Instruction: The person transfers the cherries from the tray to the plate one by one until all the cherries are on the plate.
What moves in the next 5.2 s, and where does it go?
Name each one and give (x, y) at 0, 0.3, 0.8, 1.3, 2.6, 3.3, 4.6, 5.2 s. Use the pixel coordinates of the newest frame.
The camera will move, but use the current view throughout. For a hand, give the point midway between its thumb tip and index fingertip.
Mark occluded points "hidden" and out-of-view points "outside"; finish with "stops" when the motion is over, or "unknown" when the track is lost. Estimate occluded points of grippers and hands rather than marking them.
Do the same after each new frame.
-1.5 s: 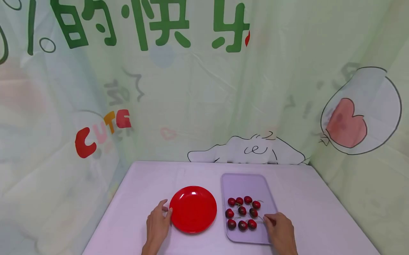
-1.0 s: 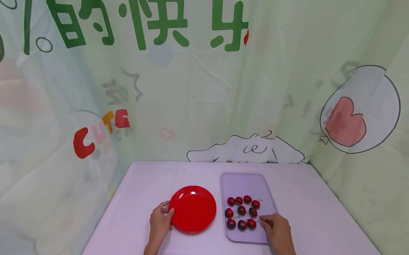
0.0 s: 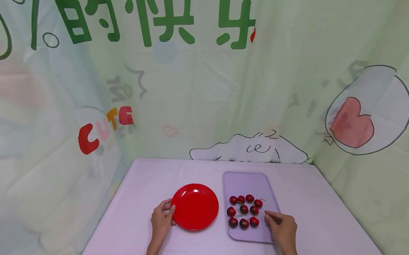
pair of cherries joined by stems: (255, 216) (255, 216) (256, 217) (257, 216) (253, 211) (244, 208) (231, 203) (222, 202)
right hand: (275, 213) (276, 214) (276, 214) (275, 214) (273, 210) (264, 206) (251, 200) (242, 199)

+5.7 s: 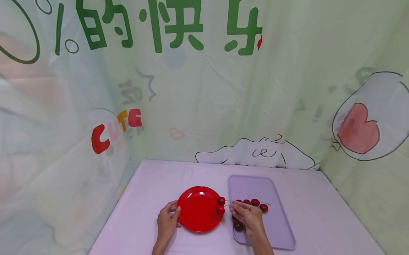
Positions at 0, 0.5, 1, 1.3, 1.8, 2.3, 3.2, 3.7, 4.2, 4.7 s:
pair of cherries joined by stems: (222, 205) (217, 205) (213, 208) (210, 207) (204, 209) (200, 208) (192, 208) (190, 209) stops
right hand: (243, 201) (238, 202) (234, 202) (231, 202) (225, 203) (221, 202) (213, 201) (210, 200) stops

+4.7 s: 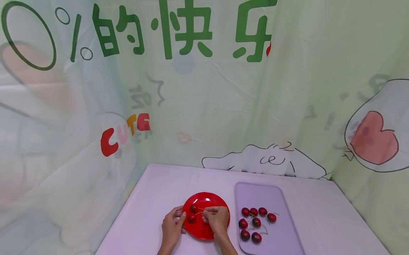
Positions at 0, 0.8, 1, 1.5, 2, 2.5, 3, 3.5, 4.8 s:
right hand: (214, 208) (213, 210) (213, 211) (216, 212) (226, 206) (236, 205) (251, 205) (260, 206) (277, 222)

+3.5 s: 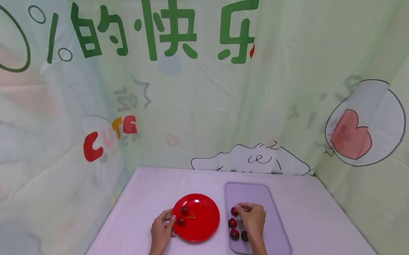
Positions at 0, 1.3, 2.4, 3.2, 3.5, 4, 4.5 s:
right hand: (248, 205) (265, 219) (264, 226) (266, 225) stops

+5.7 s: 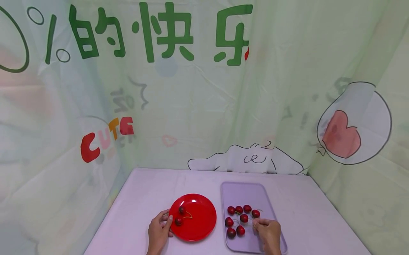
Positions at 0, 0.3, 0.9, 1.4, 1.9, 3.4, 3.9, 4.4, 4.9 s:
pair of cherries joined by stems: (243, 225) (242, 224) (241, 223) (239, 221) (236, 219) (222, 217) (216, 218) (210, 218) (204, 218)
right hand: (261, 221) (261, 221) (260, 220) (258, 219) (254, 216) (241, 213) (235, 212) (229, 211) (224, 212)

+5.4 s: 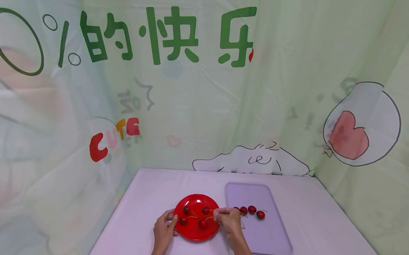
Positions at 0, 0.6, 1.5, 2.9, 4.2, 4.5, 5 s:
pair of cherries joined by stems: (204, 217) (200, 218) (198, 219) (194, 217) stops
right hand: (224, 211) (218, 211) (217, 211) (214, 212) (215, 213) (217, 210) (228, 207)

